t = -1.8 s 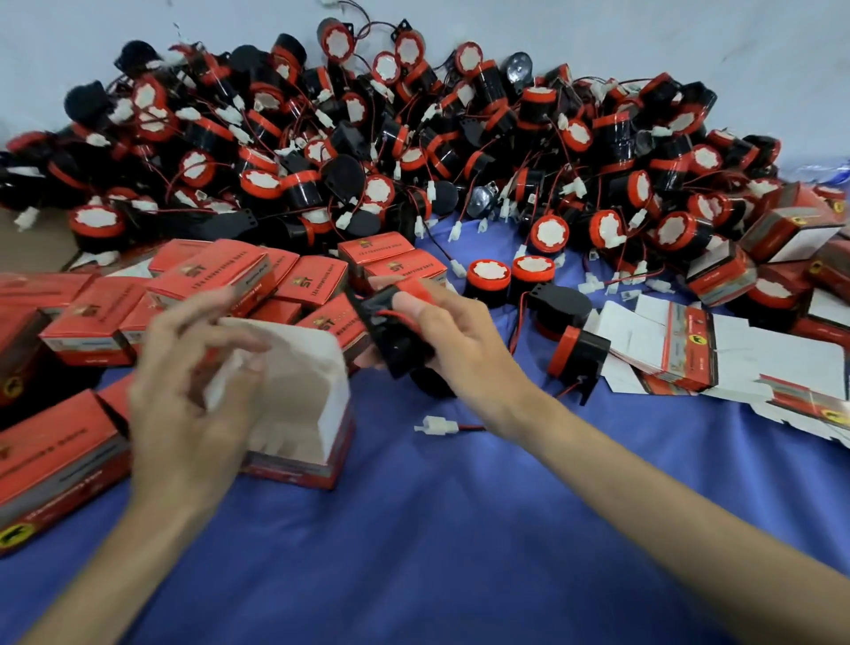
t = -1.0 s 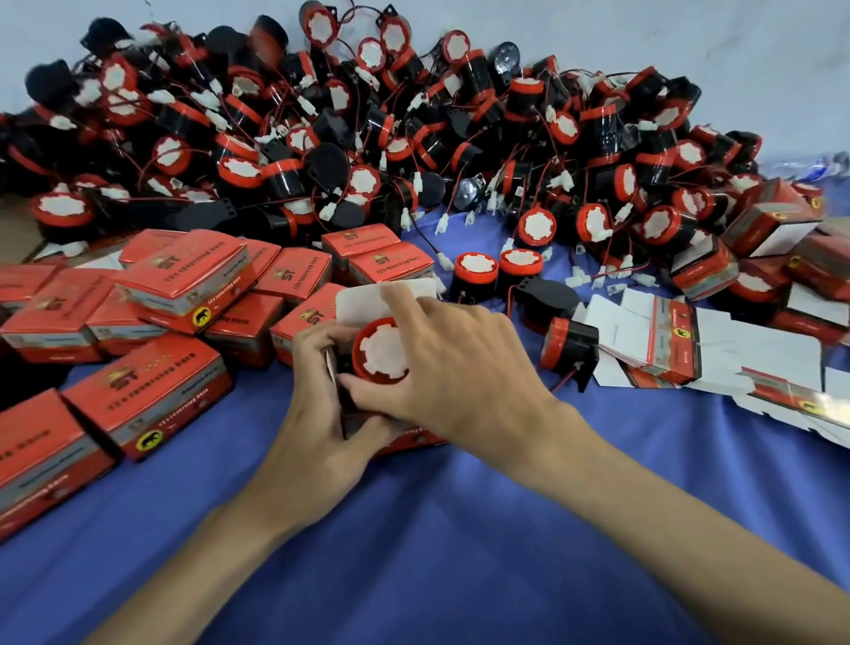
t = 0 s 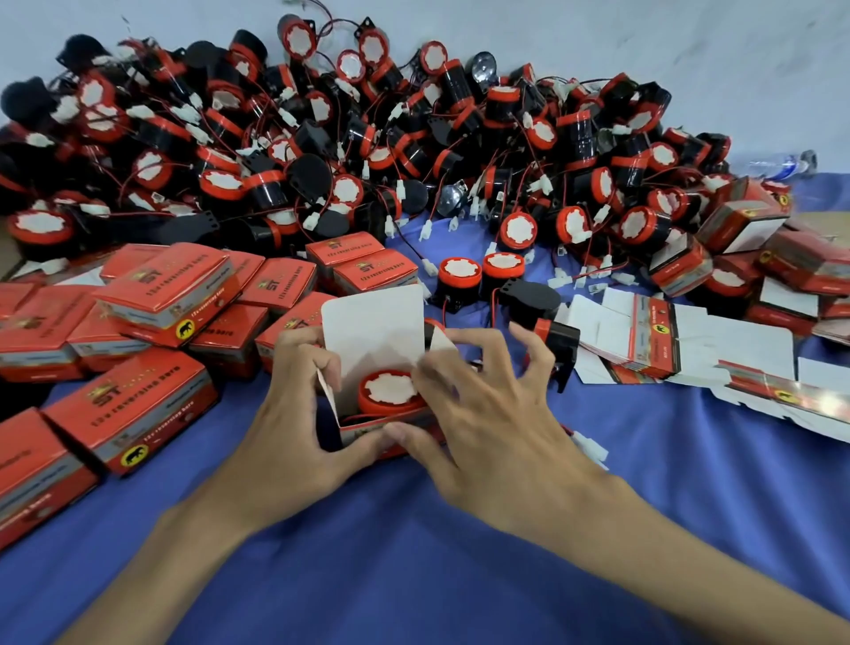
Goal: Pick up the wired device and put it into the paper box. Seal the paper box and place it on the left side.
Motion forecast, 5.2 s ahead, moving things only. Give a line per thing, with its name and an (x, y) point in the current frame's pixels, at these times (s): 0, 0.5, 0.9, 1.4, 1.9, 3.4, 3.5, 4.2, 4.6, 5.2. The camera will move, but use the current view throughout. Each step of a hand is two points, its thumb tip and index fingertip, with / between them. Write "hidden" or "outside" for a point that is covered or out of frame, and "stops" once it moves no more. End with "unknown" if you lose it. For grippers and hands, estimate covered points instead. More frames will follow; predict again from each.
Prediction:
black and red wired horn: (389, 396) (389, 422) (359, 440) (316, 466) hidden hidden hidden hidden hidden hidden
red paper box: (382, 399) (379, 415) (366, 422) (316, 461) (319, 463) (324, 446) (293, 438) (221, 402) stops
red paper box: (645, 334) (645, 334) (645, 334) (645, 334) (645, 334) (645, 334) (645, 334) (631, 316) (621, 311) (415, 323)
left hand: (392, 433)/(337, 380) (379, 384)/(408, 362) (366, 415)/(329, 333) (295, 406)/(319, 393) (322, 456)/(345, 388) (327, 470)/(341, 416) (295, 438)/(303, 396) (392, 417)/(395, 371) (412, 395)/(420, 374) (367, 359)/(373, 318)
right hand: (395, 415)/(434, 400) (423, 382)/(402, 343) (408, 421)/(399, 412) (342, 387)/(322, 372) (343, 437)/(333, 377) (427, 374)/(409, 353) (522, 292)/(524, 260) (591, 335)/(609, 325) (664, 318)/(649, 289) (442, 364)/(460, 291)

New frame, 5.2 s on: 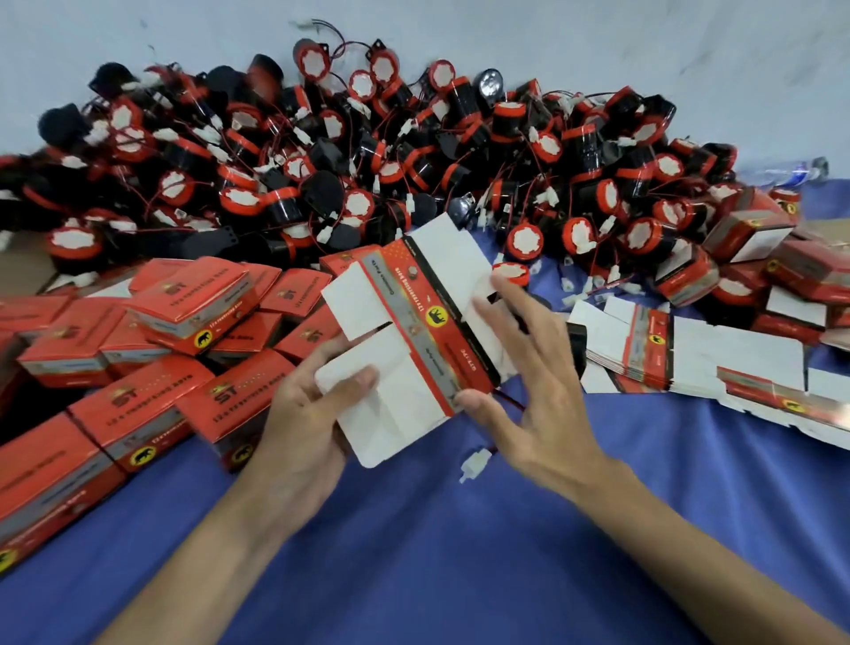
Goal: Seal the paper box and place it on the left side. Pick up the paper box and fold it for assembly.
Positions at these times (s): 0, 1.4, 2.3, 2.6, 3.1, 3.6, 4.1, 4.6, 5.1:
red paper box: (422, 332) (453, 410) (439, 392) (412, 395) (405, 395) (418, 401) (409, 407) (418, 424) (404, 419)
left hand: (377, 367)/(383, 328) (432, 401)/(397, 342) (394, 378)/(400, 358) (351, 376)/(387, 351) (330, 349)/(381, 328) (379, 385)/(389, 363) (384, 395)/(383, 382) (406, 389)/(422, 362) (373, 410)/(414, 386)
right hand: (448, 371)/(465, 302) (468, 372)/(455, 327) (475, 404)/(457, 326) (465, 387)/(457, 346) (454, 406)/(450, 380) (440, 384)/(471, 334) (436, 387)/(417, 355) (437, 398)/(453, 379) (422, 399)/(406, 338)

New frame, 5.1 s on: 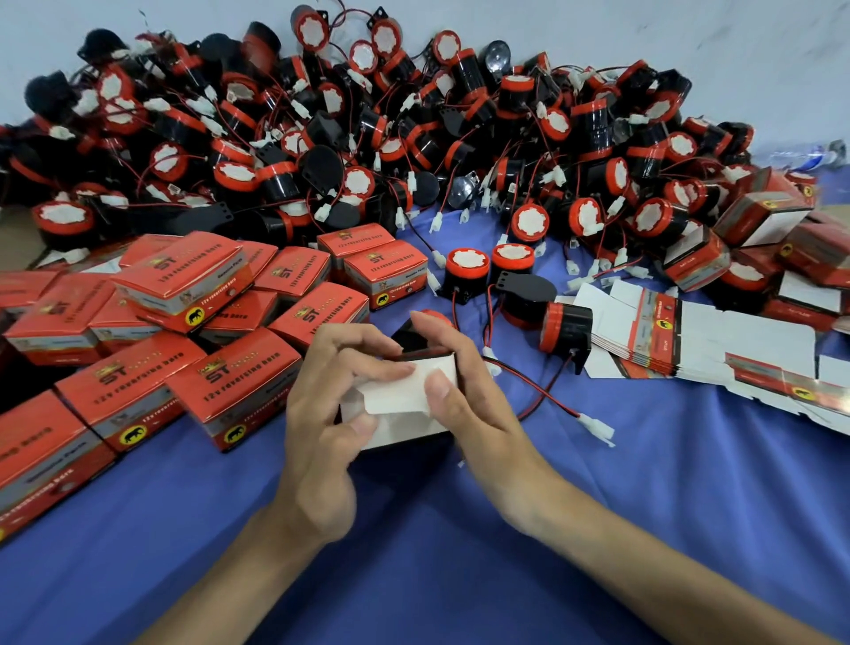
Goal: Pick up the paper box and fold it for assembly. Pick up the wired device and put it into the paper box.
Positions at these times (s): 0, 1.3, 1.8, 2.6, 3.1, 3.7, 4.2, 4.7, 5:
red paper box: (401, 399) (409, 393) (414, 393) (397, 370) (374, 353) (363, 332) (379, 348) stops
black and red wired horn: (421, 332) (421, 332) (421, 332) (421, 332) (421, 332) (452, 337) (476, 296) (353, 334) (413, 409)
left hand: (370, 391)/(413, 366) (398, 393)/(423, 365) (420, 384)/(406, 341) (362, 310)/(388, 327) (397, 379)/(365, 379) (403, 378)/(400, 380) (464, 389)/(455, 367) (305, 295)/(368, 280) (425, 400)/(469, 385)
right hand: (421, 379)/(405, 316) (422, 384)/(416, 325) (423, 397)/(418, 340) (389, 413)/(450, 292) (445, 396)/(431, 309) (438, 366)/(451, 310) (486, 346)/(499, 270) (441, 370)/(428, 349) (447, 391)/(479, 384)

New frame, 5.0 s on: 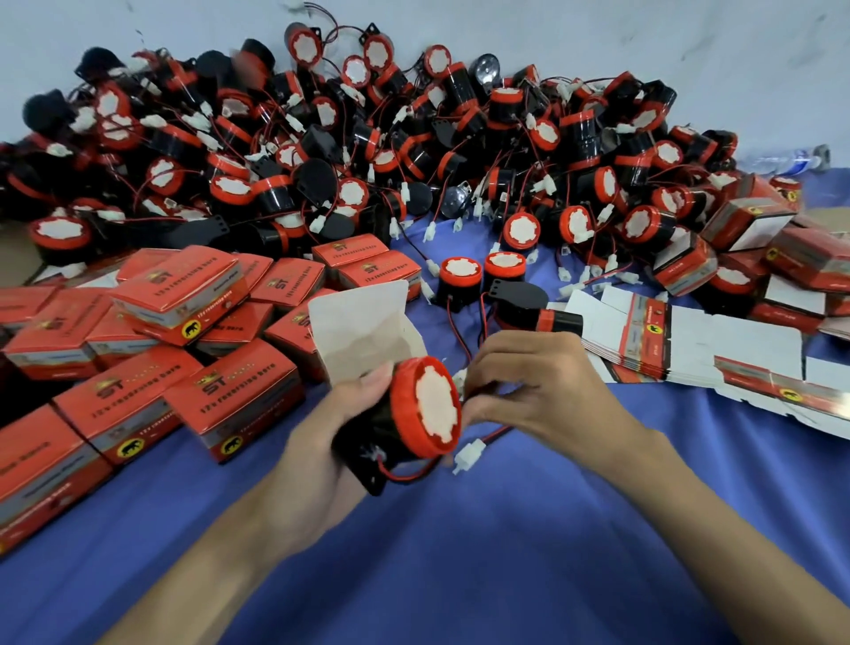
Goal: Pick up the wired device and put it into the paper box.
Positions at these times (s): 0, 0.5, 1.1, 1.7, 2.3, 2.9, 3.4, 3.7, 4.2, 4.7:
red paper box: (369, 352) (369, 352) (369, 352) (380, 368) (379, 364) (378, 365) (371, 357) (371, 359) (374, 359) (379, 361)
black and red wired horn: (402, 418) (442, 431) (428, 415) (378, 316) (379, 371) (373, 367) (375, 348) (378, 348) (380, 359) (387, 355)
left hand: (413, 409)/(458, 393) (460, 418)/(448, 355) (389, 365)/(434, 353) (365, 363)/(362, 342) (379, 382)/(361, 349) (361, 389)/(369, 333) (371, 377)/(371, 311) (383, 372)/(367, 339) (377, 378)/(365, 335) (380, 375)/(373, 341)
right hand: (439, 398)/(470, 391) (448, 365)/(442, 342) (418, 440)/(390, 344) (396, 335)/(335, 304) (381, 372)/(355, 368) (384, 374)/(357, 354) (406, 344)/(385, 322) (399, 354)/(374, 339) (421, 359)/(355, 352) (367, 338)/(368, 334)

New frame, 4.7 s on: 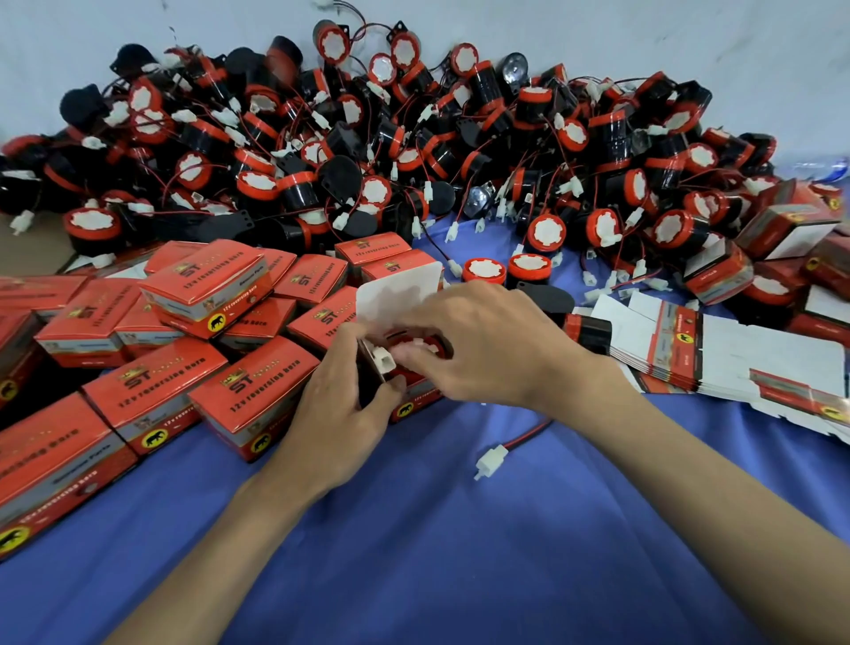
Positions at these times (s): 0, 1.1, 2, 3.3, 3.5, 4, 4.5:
red paper box: (405, 362) (404, 364) (410, 366) (424, 390) (423, 392) (420, 386) (424, 379)
left hand: (405, 376)/(400, 341) (397, 389)/(404, 330) (419, 358)/(405, 317) (418, 392)/(428, 346) (419, 394)/(431, 355) (425, 405)/(430, 368) (433, 403)/(433, 367)
right hand: (393, 338)/(394, 334) (378, 342)/(388, 359) (430, 357)/(429, 352) (446, 371)/(433, 338) (448, 379)/(435, 347) (452, 396)/(440, 352) (466, 399)/(437, 361)

